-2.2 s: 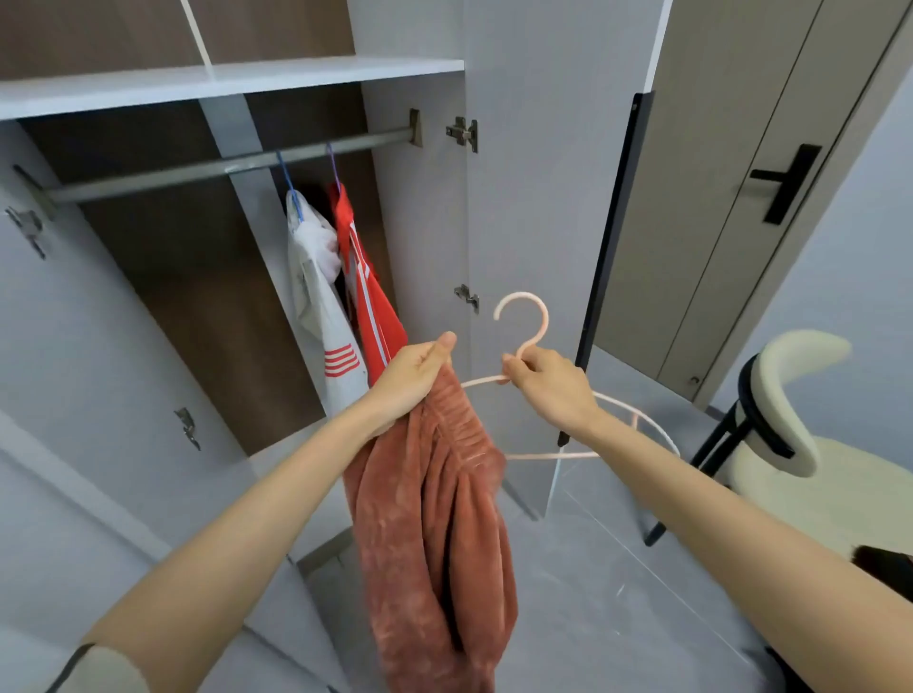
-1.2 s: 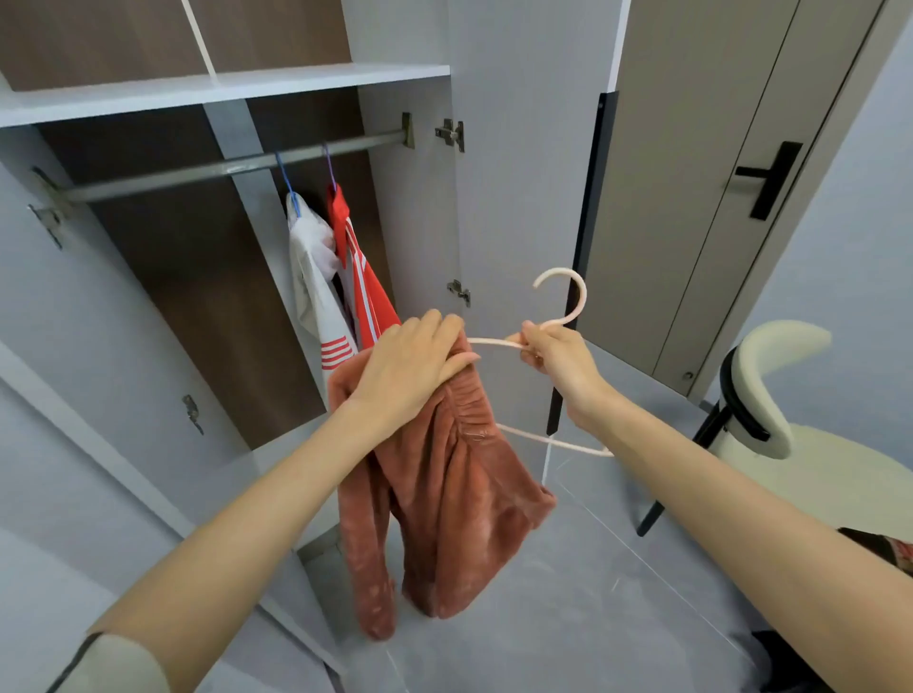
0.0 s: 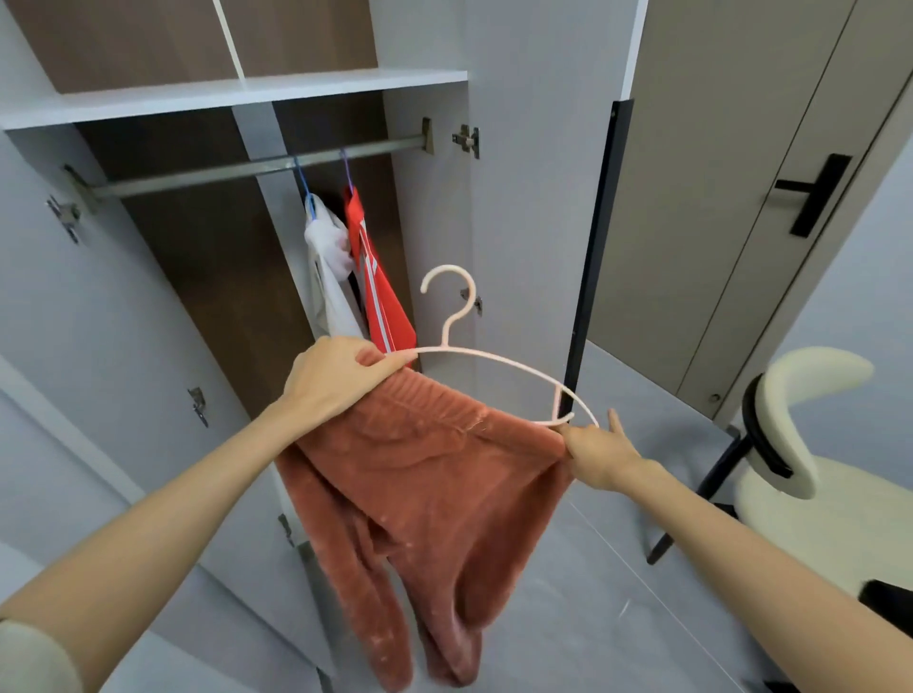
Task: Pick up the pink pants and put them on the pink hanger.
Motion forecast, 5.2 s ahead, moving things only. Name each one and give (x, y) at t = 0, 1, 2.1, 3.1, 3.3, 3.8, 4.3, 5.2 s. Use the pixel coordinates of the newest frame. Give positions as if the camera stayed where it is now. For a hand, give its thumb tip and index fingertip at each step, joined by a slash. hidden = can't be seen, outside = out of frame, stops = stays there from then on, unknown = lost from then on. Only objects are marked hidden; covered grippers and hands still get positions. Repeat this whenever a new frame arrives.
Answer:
pink fleece pants: (425, 493) (465, 443) (487, 463) (486, 487) (484, 487) (494, 475) (519, 481) (567, 501)
pink plastic hanger: (456, 357) (463, 337) (508, 332) (489, 354) (484, 350) (495, 340) (526, 343) (557, 353)
left hand: (410, 344)/(384, 378) (423, 338)/(408, 365) (462, 315)/(463, 327) (474, 368)/(452, 386) (461, 361)/(453, 373) (462, 342)/(460, 353) (487, 345)/(477, 368) (526, 366)/(506, 383)
right hand: (572, 449)/(553, 434) (520, 352)/(520, 354) (557, 357)/(555, 367) (540, 377)/(546, 361) (564, 377)/(563, 376) (611, 377)/(612, 372) (555, 405)/(559, 404) (631, 376)/(631, 377)

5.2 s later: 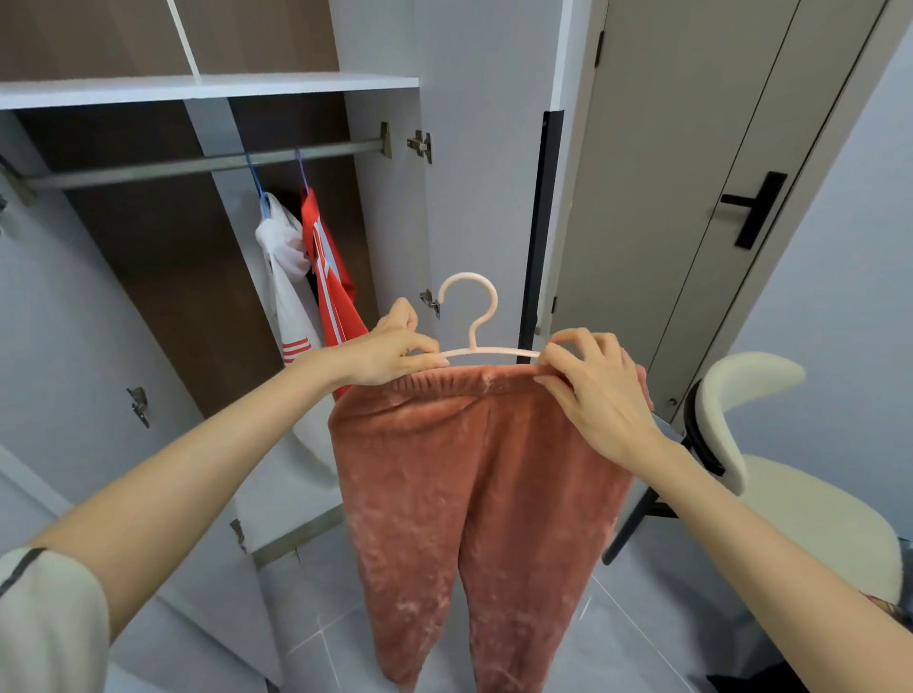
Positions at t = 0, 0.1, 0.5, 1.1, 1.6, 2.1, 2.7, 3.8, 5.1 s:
pink fleece pants: (478, 493) (486, 492) (476, 498) (424, 513) (410, 502) (396, 428) (439, 375) (377, 268) (385, 285)
pink plastic hanger: (474, 350) (483, 351) (492, 358) (399, 394) (352, 371) (324, 298) (406, 227) (345, 160) (353, 181)
red jacket with white stripes: (330, 279) (330, 279) (330, 279) (330, 279) (330, 279) (330, 279) (330, 279) (332, 294) (351, 300)
left hand: (447, 362)/(425, 379) (455, 364)/(428, 379) (465, 341)/(440, 379) (402, 396)/(382, 411) (357, 373)/(340, 385) (329, 296)/(319, 327) (345, 276)/(347, 251) (319, 219)/(308, 198) (347, 279)/(349, 259)
right hand: (541, 372)/(543, 373) (546, 371)/(543, 372) (585, 382)/(598, 350) (557, 433)/(543, 441) (503, 357)/(508, 376) (387, 309)/(410, 314) (439, 243)/(436, 248) (365, 171)/(367, 181) (396, 297)/(389, 291)

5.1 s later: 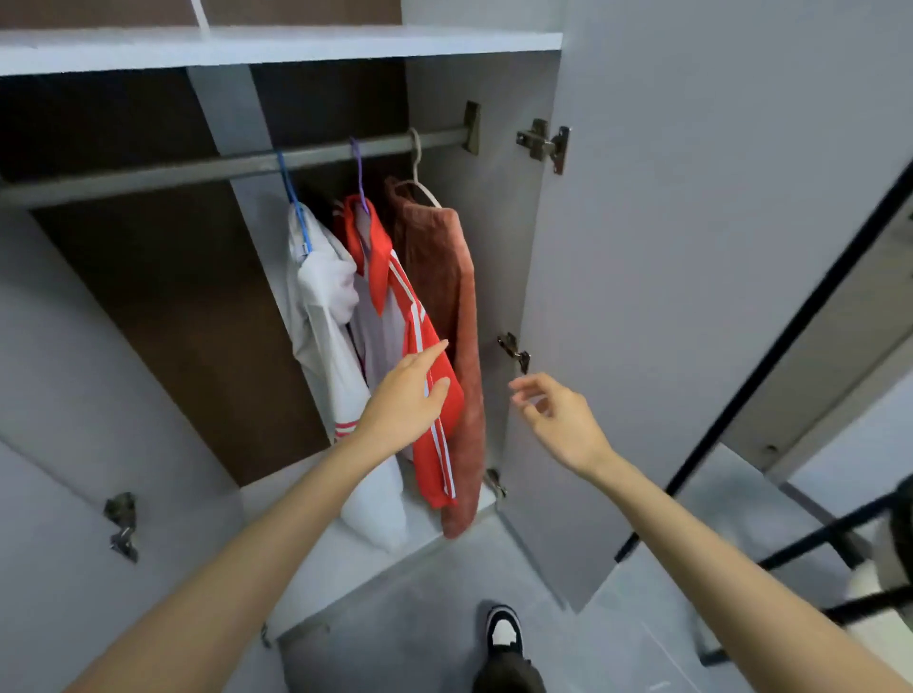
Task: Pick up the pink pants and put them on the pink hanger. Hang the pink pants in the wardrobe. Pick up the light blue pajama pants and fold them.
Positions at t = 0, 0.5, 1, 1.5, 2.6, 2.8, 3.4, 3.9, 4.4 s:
left hand: (445, 376)/(445, 335) (791, 678)/(795, 613) outside unknown
right hand: (521, 402)/(508, 390) outside unknown

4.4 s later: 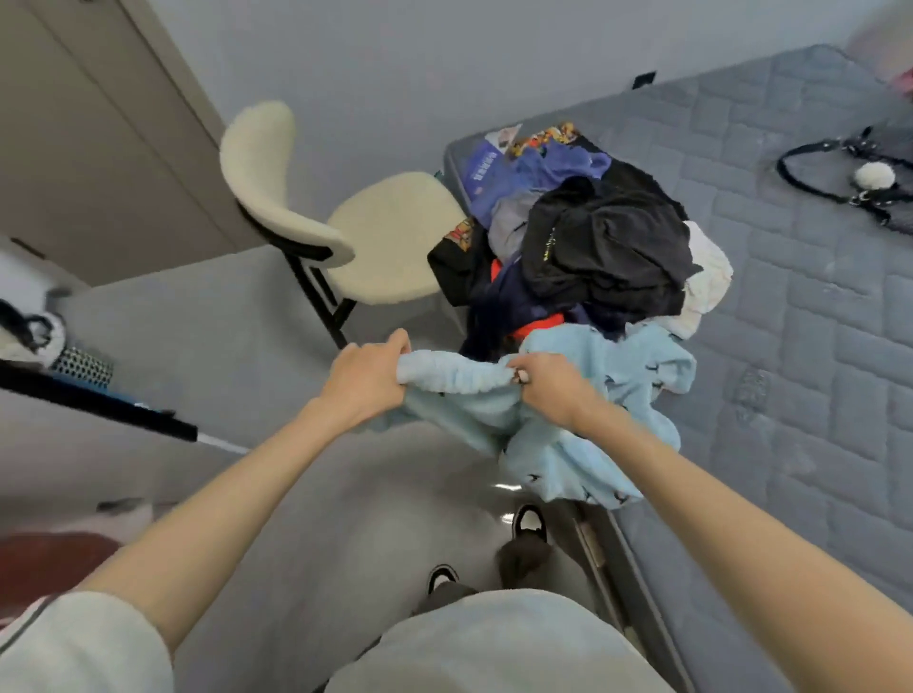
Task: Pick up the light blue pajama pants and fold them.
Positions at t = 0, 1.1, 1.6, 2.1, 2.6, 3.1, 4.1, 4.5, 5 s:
light blue pajama pants: (556, 414) (225, 365) (263, 383) (253, 363) (242, 371) (252, 397) (292, 421) (284, 388) (317, 333)
left hand: (391, 378)/(400, 357) (110, 406)/(110, 393) (84, 377)/(39, 430) (27, 335)/(13, 359) (61, 361)/outside (25, 393)/(39, 346) (192, 276)/(183, 255) (145, 209)/(166, 210) (254, 269)/(252, 235)
right hand: (532, 385)/(508, 380) (199, 153)/(203, 170) (294, 282)/(343, 251) (288, 233)/(347, 224) (295, 212)/(251, 197) (328, 254)/(296, 273) (213, 229)/(197, 208) (252, 218)/(245, 187) (306, 214)/(310, 180)

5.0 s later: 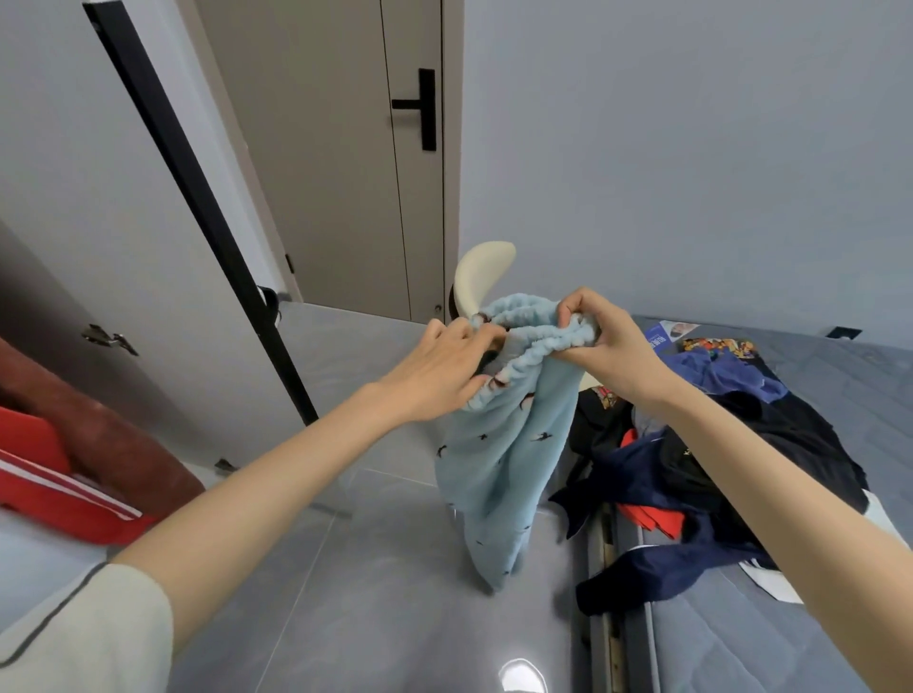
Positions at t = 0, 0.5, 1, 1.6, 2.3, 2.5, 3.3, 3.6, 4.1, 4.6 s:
light blue pajama pants: (506, 429) (519, 450) (486, 453) (496, 416) (517, 466) (549, 493) outside outside outside outside
left hand: (488, 367)/(497, 345) (488, 368)/(486, 369) (453, 359)/(436, 354) (432, 353)/(437, 349) (467, 347)/(487, 334) (521, 361)/(531, 310) outside outside outside outside
right hand: (546, 350)/(562, 332) (551, 357)/(564, 343) (546, 353)/(545, 338) (582, 340)/(576, 321) (582, 374)/(616, 318) (631, 415)/(666, 388) outside outside outside outside

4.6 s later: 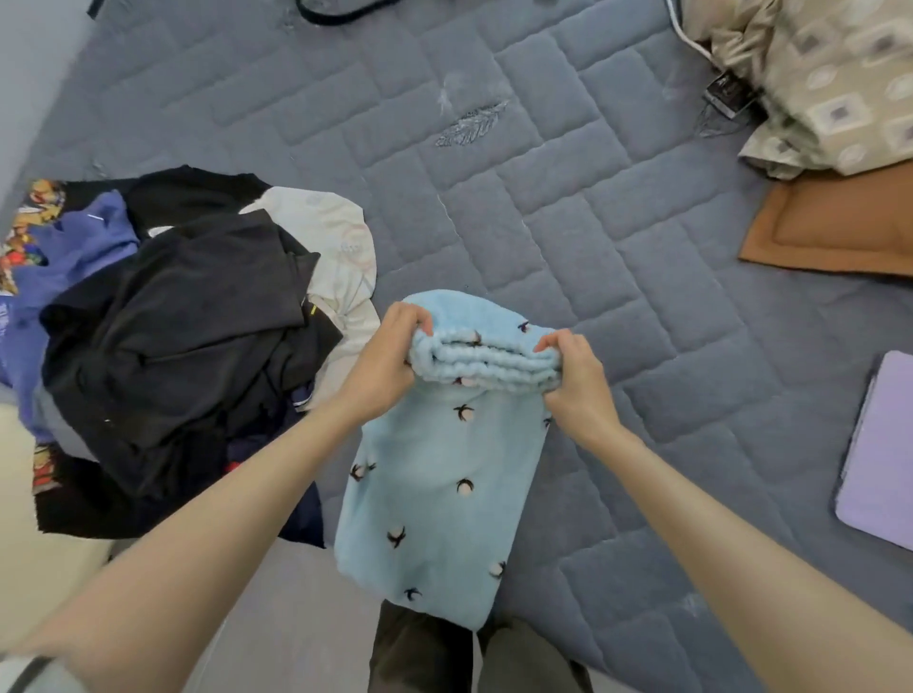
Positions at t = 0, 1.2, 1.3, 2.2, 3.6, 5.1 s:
light blue pajama pants: (449, 457) (441, 460) (443, 459) (458, 380) (450, 434) (475, 377)
left hand: (407, 362)/(429, 335) (445, 355)/(456, 327) (445, 371)/(466, 318) (432, 218)/(454, 190) (456, 369)/(461, 328) (427, 302)/(468, 255)
right hand: (558, 388)/(538, 356) (524, 400)/(526, 379) (520, 398)/(524, 354) (583, 256)/(594, 235) (484, 391)/(491, 350) (594, 333)/(574, 295)

